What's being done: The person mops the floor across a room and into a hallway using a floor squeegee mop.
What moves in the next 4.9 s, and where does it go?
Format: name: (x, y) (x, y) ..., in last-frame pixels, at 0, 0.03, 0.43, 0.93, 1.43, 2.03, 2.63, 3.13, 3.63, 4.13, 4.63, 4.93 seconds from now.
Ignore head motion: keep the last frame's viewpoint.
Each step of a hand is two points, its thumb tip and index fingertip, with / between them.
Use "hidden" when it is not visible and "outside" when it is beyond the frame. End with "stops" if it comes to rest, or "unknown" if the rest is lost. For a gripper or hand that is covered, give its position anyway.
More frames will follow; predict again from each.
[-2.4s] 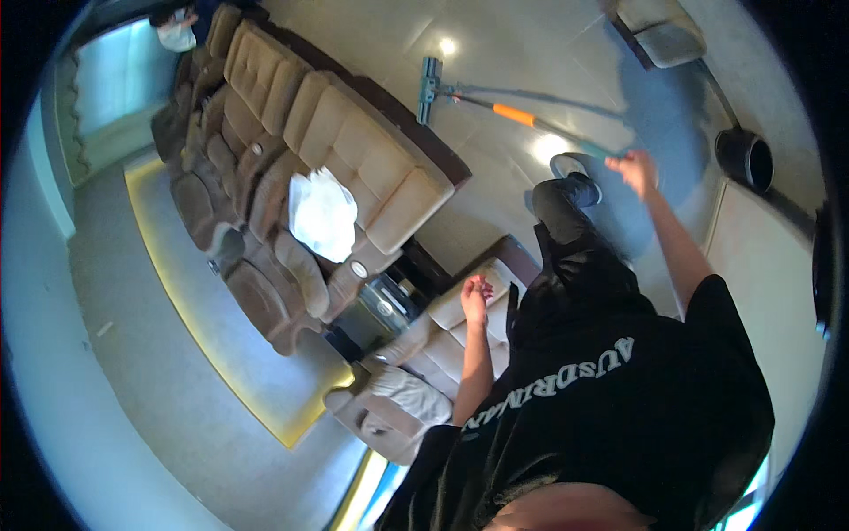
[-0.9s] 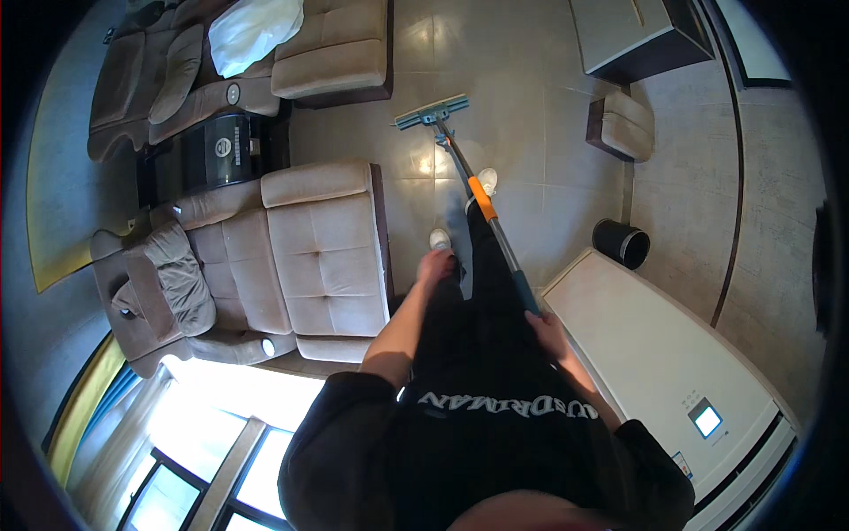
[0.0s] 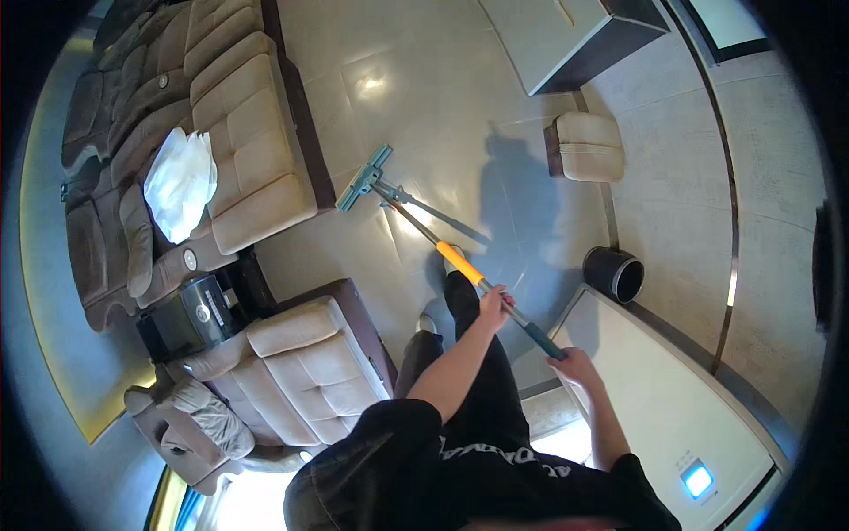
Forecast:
teal sponge mop with orange grip: (459, 263) (459, 265) (441, 315) (480, 373) (478, 315) (453, 197) (456, 238) (479, 268) (413, 87) (430, 136) (512, 283) (513, 288)
left hand: (503, 288)/(501, 290) (501, 289)/(500, 291) (472, 344)/(468, 348) (497, 412)/(496, 415) (494, 361)/(489, 362) (466, 245)/(461, 248) (470, 272)/(469, 272) (502, 308)/(496, 313) (420, 125)/(418, 129) (440, 181)/(441, 189) (533, 314)/(530, 318) (511, 294)/(508, 297)
right hand: (550, 362)/(559, 366) (546, 367)/(557, 371) (490, 432)/(498, 431) (493, 493)/(497, 492) (496, 447)/(500, 444) (472, 338)/(476, 338) (485, 374)/(488, 374) (541, 404)/(533, 401) (449, 181)/(456, 174) (464, 261)/(463, 248) (551, 395)/(551, 384) (560, 416)/(559, 414)

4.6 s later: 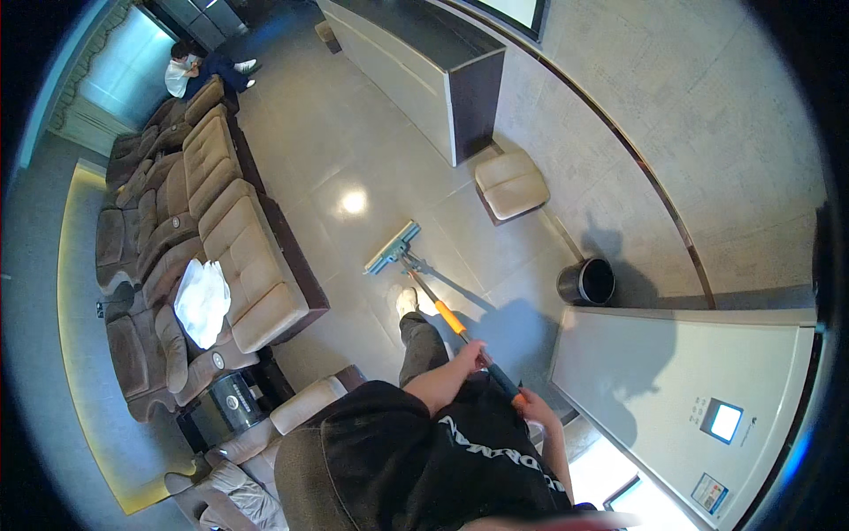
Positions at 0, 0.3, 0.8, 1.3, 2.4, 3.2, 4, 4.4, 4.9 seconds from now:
teal sponge mop with orange grip: (450, 317) (447, 320) (414, 290) (350, 166) (442, 313) (314, 168) (405, 263) (476, 359) (440, 304)
left hand: (487, 341)/(487, 346) (464, 331)/(463, 334) (433, 316)/(429, 315) (362, 189)/(362, 191) (482, 346)/(479, 350) (314, 237)/(317, 239) (398, 346)/(400, 348) (402, 364)/(404, 366) (353, 309)/(353, 312)
right hand: (513, 401)/(514, 393) (514, 413)/(518, 413) (477, 393)/(474, 394) (378, 217)/(380, 212) (503, 398)/(504, 405) (351, 204)/(357, 212) (470, 315)/(476, 327) (531, 441)/(532, 453) (479, 392)/(487, 407)

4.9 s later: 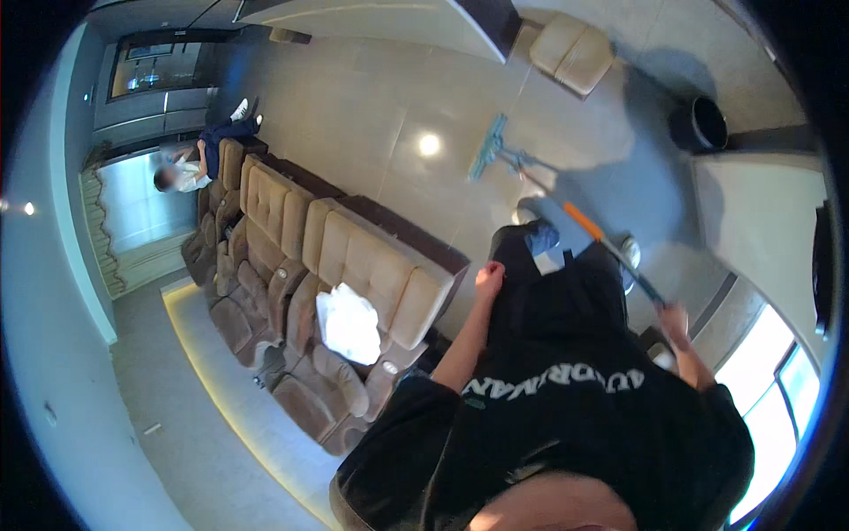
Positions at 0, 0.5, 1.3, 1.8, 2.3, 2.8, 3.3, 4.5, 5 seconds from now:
teal sponge mop with orange grip: (582, 220) (427, 122) (428, 158) (450, 183) (495, 198) (506, 191) (446, 152) (388, 109) (481, 155)
left hand: (501, 269)/(502, 271) (429, 289)/(432, 289) (448, 276)/(453, 277) (521, 226)/(534, 234) (556, 252)/(561, 256) (582, 248)/(585, 250) (525, 208)/(521, 211) (447, 147)/(452, 153) (569, 213)/(570, 217)
right hand: (656, 302)/(666, 313) (487, 149)/(510, 153) (474, 231)/(484, 237) (531, 260)/(529, 260) (695, 266)/(695, 274) (722, 281)/(720, 289) (692, 218)/(691, 222) (650, 192)/(650, 197) (720, 207)/(718, 211)

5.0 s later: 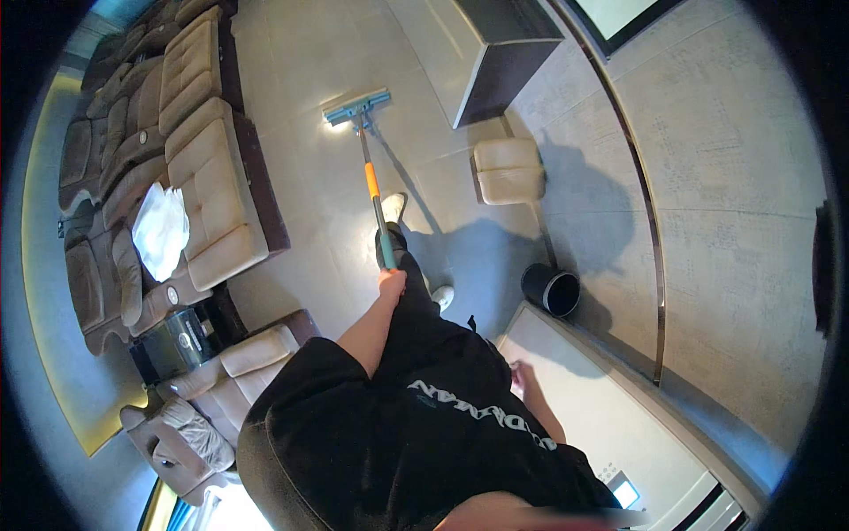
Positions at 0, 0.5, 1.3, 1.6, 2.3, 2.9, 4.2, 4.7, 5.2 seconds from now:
teal sponge mop with orange grip: (371, 179) (360, 146) (357, 52) (343, 76) (380, 209) (390, 188) (344, 89) (350, 135) (379, 195)
left hand: (399, 272)/(398, 276) (374, 245)/(373, 246) (395, 111)/(397, 113) (354, 145)/(352, 148) (396, 314)/(396, 316) (407, 287)/(401, 286) (362, 160)/(358, 162) (350, 219)/(353, 225) (402, 291)/(399, 295)
right hand: (522, 348)/(518, 350) (490, 336)/(488, 338) (460, 261)/(457, 265) (475, 248)/(471, 250) (539, 319)/(539, 322) (512, 261)/(510, 263) (482, 253)/(483, 255) (509, 281)/(506, 284) (515, 291)/(514, 292)

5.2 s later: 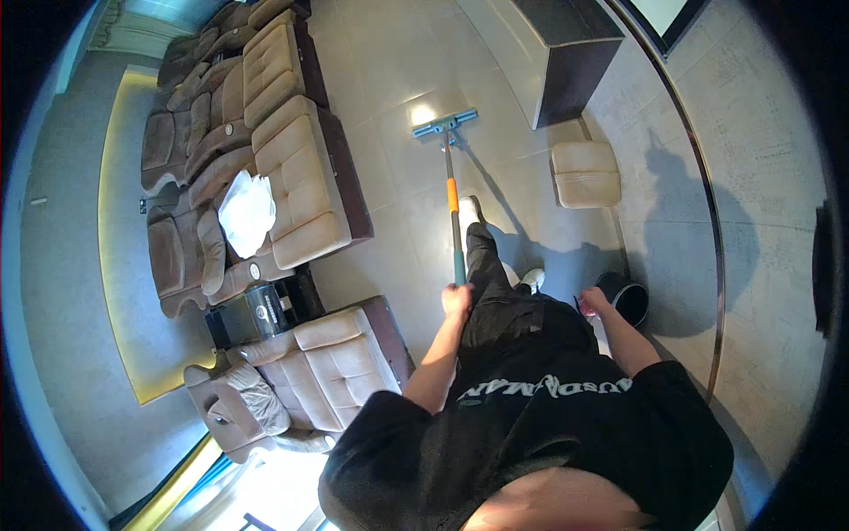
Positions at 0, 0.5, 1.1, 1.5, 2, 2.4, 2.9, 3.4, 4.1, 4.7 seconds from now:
teal sponge mop with orange grip: (452, 195) (445, 158) (400, 66) (422, 92) (440, 167) (459, 187) (454, 172) (435, 107) (400, 92) (429, 170)
left hand: (470, 286)/(467, 291) (462, 248)/(460, 250) (429, 121)/(428, 124) (440, 161)/(435, 162) (456, 242)/(460, 250) (482, 277)/(478, 280) (480, 253)/(479, 260) (456, 178)/(454, 182) (416, 160)/(415, 163) (462, 259)/(460, 264)
right hand: (580, 297)/(579, 298) (566, 278)/(565, 281) (528, 219)/(528, 222) (512, 194)/(512, 200) (591, 328)/(591, 329) (565, 299)/(565, 300) (581, 272)/(580, 274) (555, 287)/(554, 290) (524, 213)/(523, 216) (566, 273)/(565, 275)

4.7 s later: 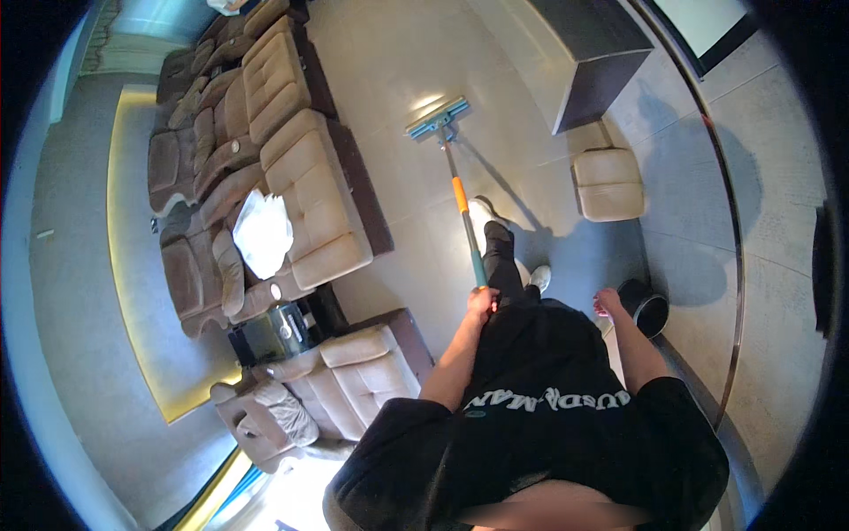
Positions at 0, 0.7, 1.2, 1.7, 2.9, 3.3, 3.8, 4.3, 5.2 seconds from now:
teal sponge mop with orange grip: (460, 195) (447, 148) (413, 97) (402, 124) (468, 267) (469, 288) (461, 252) (457, 217) (436, 164)
left hand: (494, 288)/(492, 293) (491, 230)/(484, 234) (447, 155)/(438, 157) (417, 197)/(417, 200) (499, 334)/(504, 336) (506, 359)/(503, 364) (504, 331)/(504, 337) (510, 314)/(505, 317) (488, 255)/(484, 262)
right hand: (596, 297)/(594, 299) (581, 266)/(579, 268) (530, 186)/(527, 186) (550, 211)/(548, 214) (567, 324)/(564, 327) (483, 347)/(491, 352) (485, 325)/(492, 330) (480, 297)/(486, 299) (459, 245)/(471, 248)

